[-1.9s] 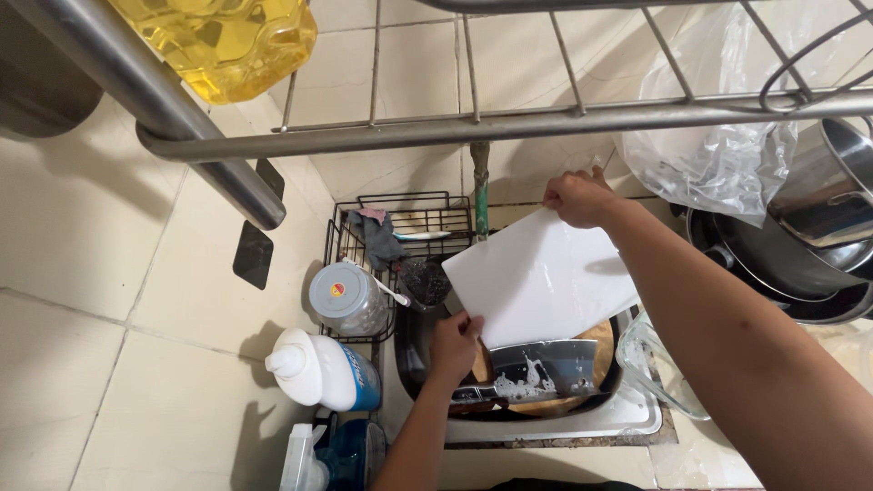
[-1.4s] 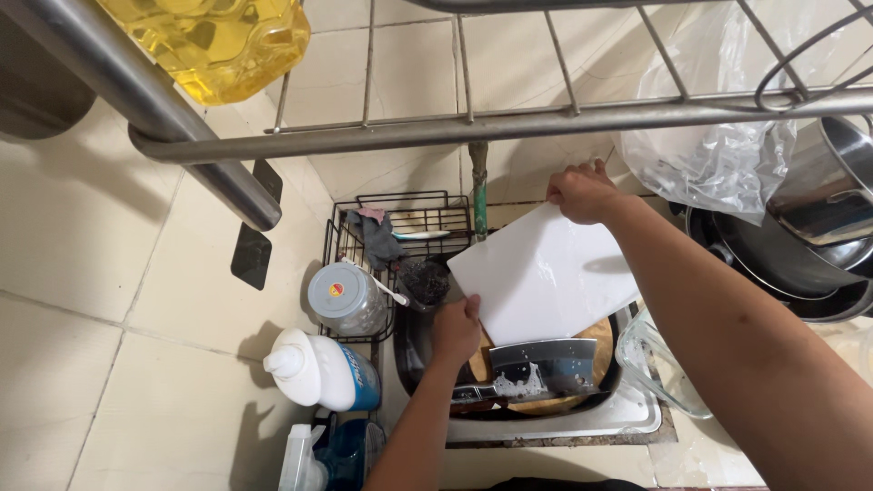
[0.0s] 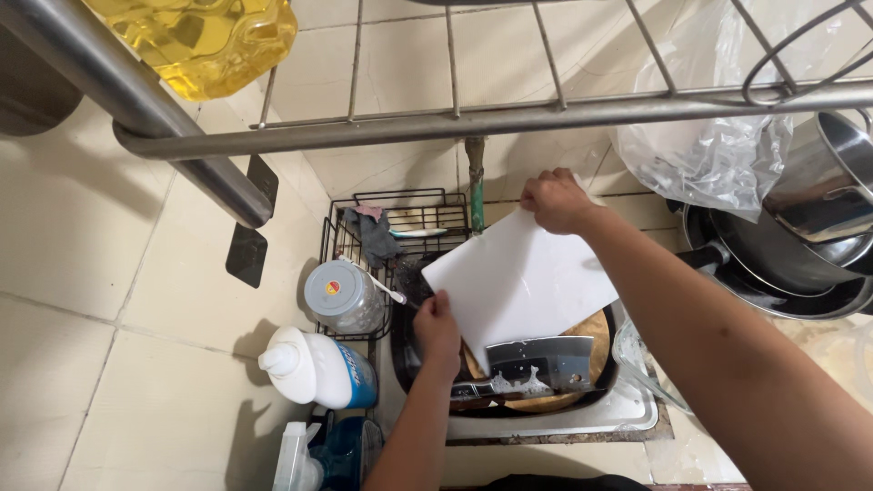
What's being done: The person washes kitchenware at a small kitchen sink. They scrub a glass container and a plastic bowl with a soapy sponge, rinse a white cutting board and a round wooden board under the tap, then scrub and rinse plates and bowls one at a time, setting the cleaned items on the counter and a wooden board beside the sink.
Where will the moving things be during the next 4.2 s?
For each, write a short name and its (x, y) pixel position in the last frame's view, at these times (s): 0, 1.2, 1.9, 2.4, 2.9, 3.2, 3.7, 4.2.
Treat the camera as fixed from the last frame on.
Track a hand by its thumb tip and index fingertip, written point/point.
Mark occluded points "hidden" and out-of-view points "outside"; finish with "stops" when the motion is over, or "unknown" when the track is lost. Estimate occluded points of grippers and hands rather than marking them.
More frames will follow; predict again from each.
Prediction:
white plastic cutting board: (521, 284) (500, 290) (474, 290) (463, 293) stops
left hand: (443, 293)/(451, 299) (431, 334)/(438, 335) (385, 326)/(399, 319) (369, 328)/(393, 312) (364, 328)/(382, 318) stops
right hand: (529, 206)/(528, 202) (514, 219)/(524, 227) (502, 226)/(508, 235) (500, 233)/(500, 236) (482, 257)/(498, 218) (451, 279)/(486, 231) (471, 286)/(481, 239) (469, 263)/(513, 228)

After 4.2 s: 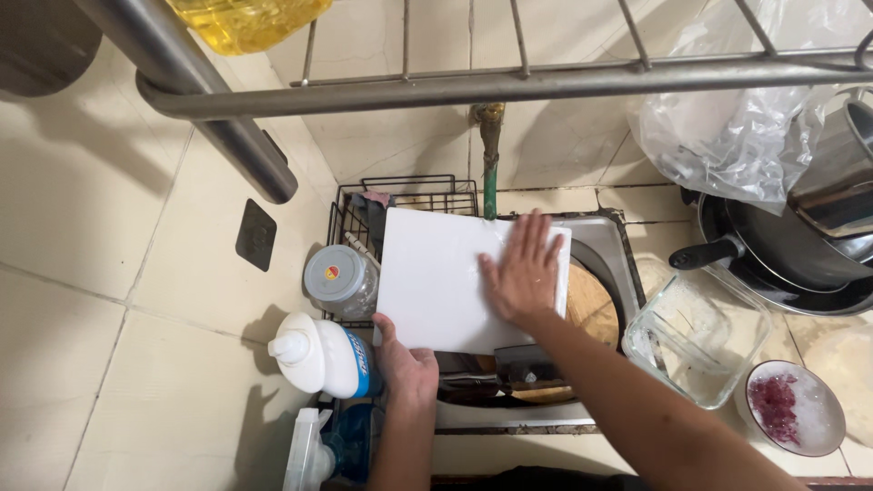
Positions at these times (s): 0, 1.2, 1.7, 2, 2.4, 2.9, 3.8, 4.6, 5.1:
white plastic cutting board: (472, 282) (478, 281) (478, 282) (483, 280) (494, 276) (532, 263) (548, 259) (535, 283) (499, 305)
left hand: (375, 315)/(393, 302) (383, 317)/(403, 306) (383, 318)/(403, 306) (386, 316)/(408, 303) (396, 311)/(420, 297) (443, 306)/(453, 300) (486, 314)/(473, 322) (458, 307)/(458, 343) (443, 327)/(443, 324)
right hand: (482, 249)/(527, 213) (488, 246)/(520, 204) (450, 285)/(461, 230) (503, 265)/(508, 219) (555, 222)/(566, 216) (585, 192)/(591, 193) (586, 174)/(589, 176) (569, 195)/(571, 200) (525, 211)/(531, 212)

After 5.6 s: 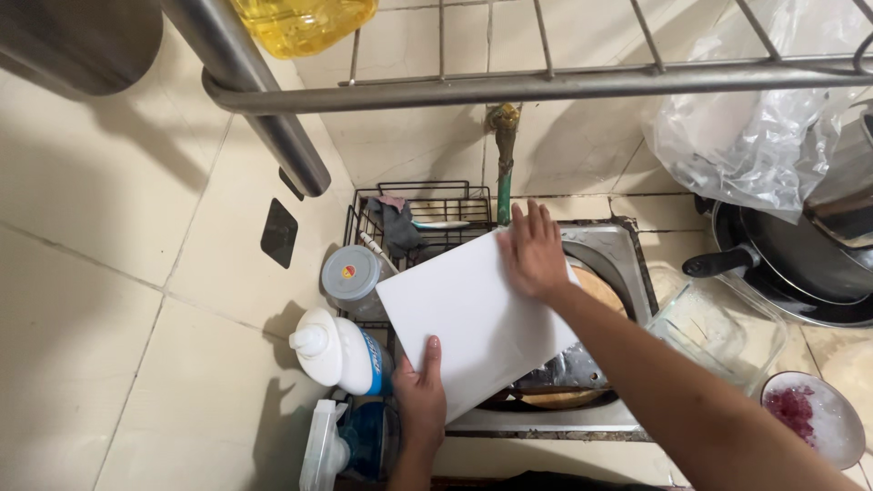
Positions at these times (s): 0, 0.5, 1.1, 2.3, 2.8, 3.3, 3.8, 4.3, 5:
white plastic cutting board: (484, 315) (485, 316) (491, 316) (492, 309) (517, 295) (553, 282) (596, 272) (637, 290) (622, 296)
left hand: (432, 340)/(436, 339) (429, 343)/(433, 342) (435, 342)/(439, 344) (433, 336)/(441, 346) (451, 321)/(466, 332) (482, 309)/(477, 324) (490, 268)/(498, 287) (507, 224)/(508, 244) (500, 227)/(514, 247)
right hand: (498, 233)/(517, 205) (495, 310)/(508, 258) (496, 262)/(533, 221) (540, 265)/(560, 226) (592, 235)/(596, 254) (641, 223)/(643, 245) (709, 231)/(710, 256) (780, 260)/(767, 287) (758, 262)/(744, 286)

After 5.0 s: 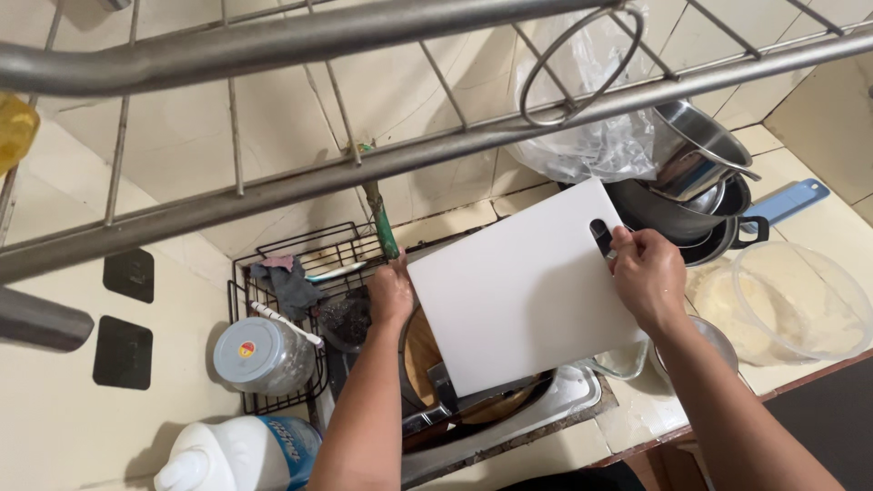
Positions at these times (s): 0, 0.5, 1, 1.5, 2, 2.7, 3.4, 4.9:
white plastic cutting board: (525, 291) (495, 293) (448, 317) (425, 333) (406, 350) (414, 393) (429, 346) (511, 304)
left hand: (397, 257)/(417, 271) (380, 272)/(401, 278) (358, 308)/(364, 320) (321, 344)/(342, 357) (295, 376)/(319, 374) (291, 412)/(315, 406) (309, 443)/(332, 428) (407, 345)/(398, 326)
right hand: (619, 229)/(617, 251) (581, 233)/(580, 255) (522, 245)/(525, 261) (481, 248)/(483, 258) (452, 258)/(453, 263) (453, 291)/(453, 288) (538, 194)/(510, 271) (589, 267)/(560, 242)

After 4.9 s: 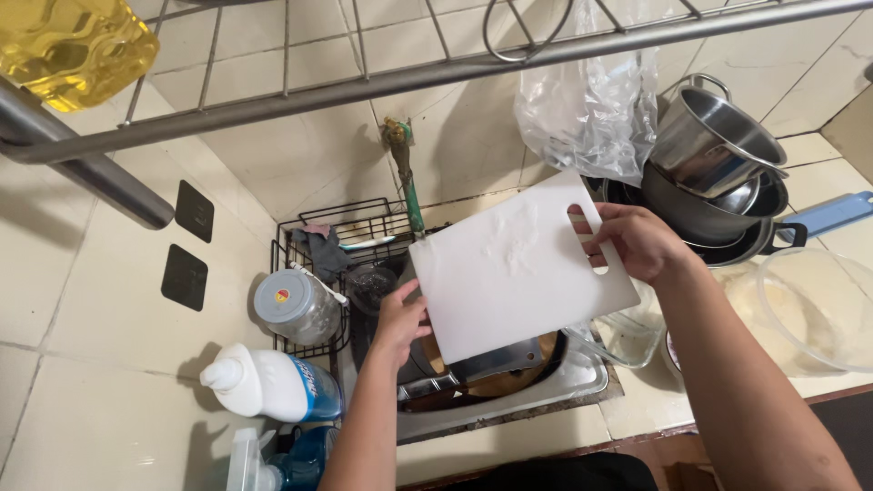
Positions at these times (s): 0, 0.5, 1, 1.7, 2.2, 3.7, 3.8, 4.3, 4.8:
white plastic cutting board: (521, 269) (484, 267) (454, 275) (425, 289) (416, 301) (415, 305) (414, 305) (424, 301) (442, 281)
left hand: (425, 297)/(419, 282) (399, 307)/(394, 291) (380, 312)/(376, 289) (355, 324)/(351, 306) (337, 321)/(344, 316) (332, 336)/(336, 327) (332, 337)/(337, 327) (343, 334)/(349, 326) (360, 303)/(371, 300)
right hand: (596, 237)/(572, 214) (538, 206)/(528, 209) (509, 216)/(505, 225) (474, 220)/(480, 230) (424, 233)/(452, 199) (387, 285)/(410, 231) (380, 309)/(394, 249) (417, 285)/(412, 245) (484, 205)/(498, 211)

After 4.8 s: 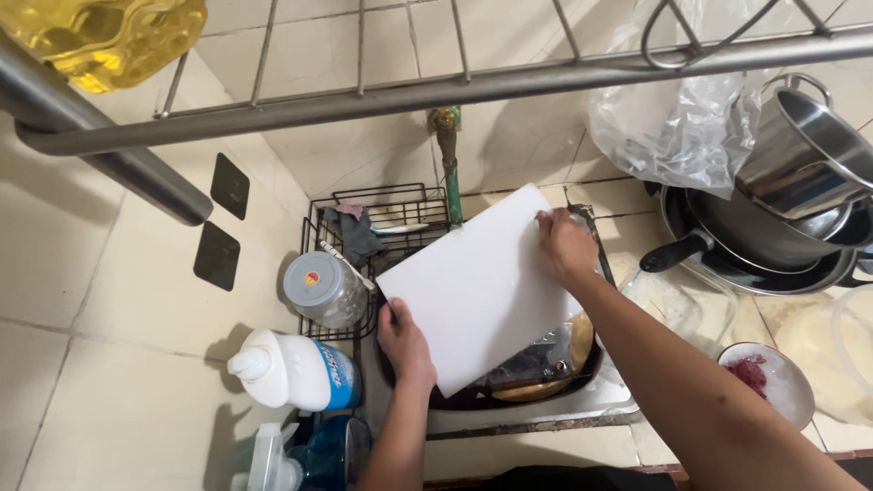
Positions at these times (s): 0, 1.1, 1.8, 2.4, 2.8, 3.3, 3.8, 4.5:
white plastic cutting board: (484, 288) (560, 278) (619, 255) (653, 297) (705, 302) outside outside outside
clear round plastic bowl: (839, 355) (839, 355) (839, 355) (839, 355) (839, 355) (839, 355) (839, 355) outside
left hand: (396, 300)/(407, 297) (447, 266)/(463, 305) (503, 284)/(506, 271) (531, 291)/(533, 276) (585, 303)/(584, 279) outside outside (829, 361)/(815, 339)
right hand: (541, 213)/(553, 220) (630, 197)/(647, 208) (775, 238)/(762, 251) (839, 327)/(813, 315) outside/(858, 347) outside outside outside

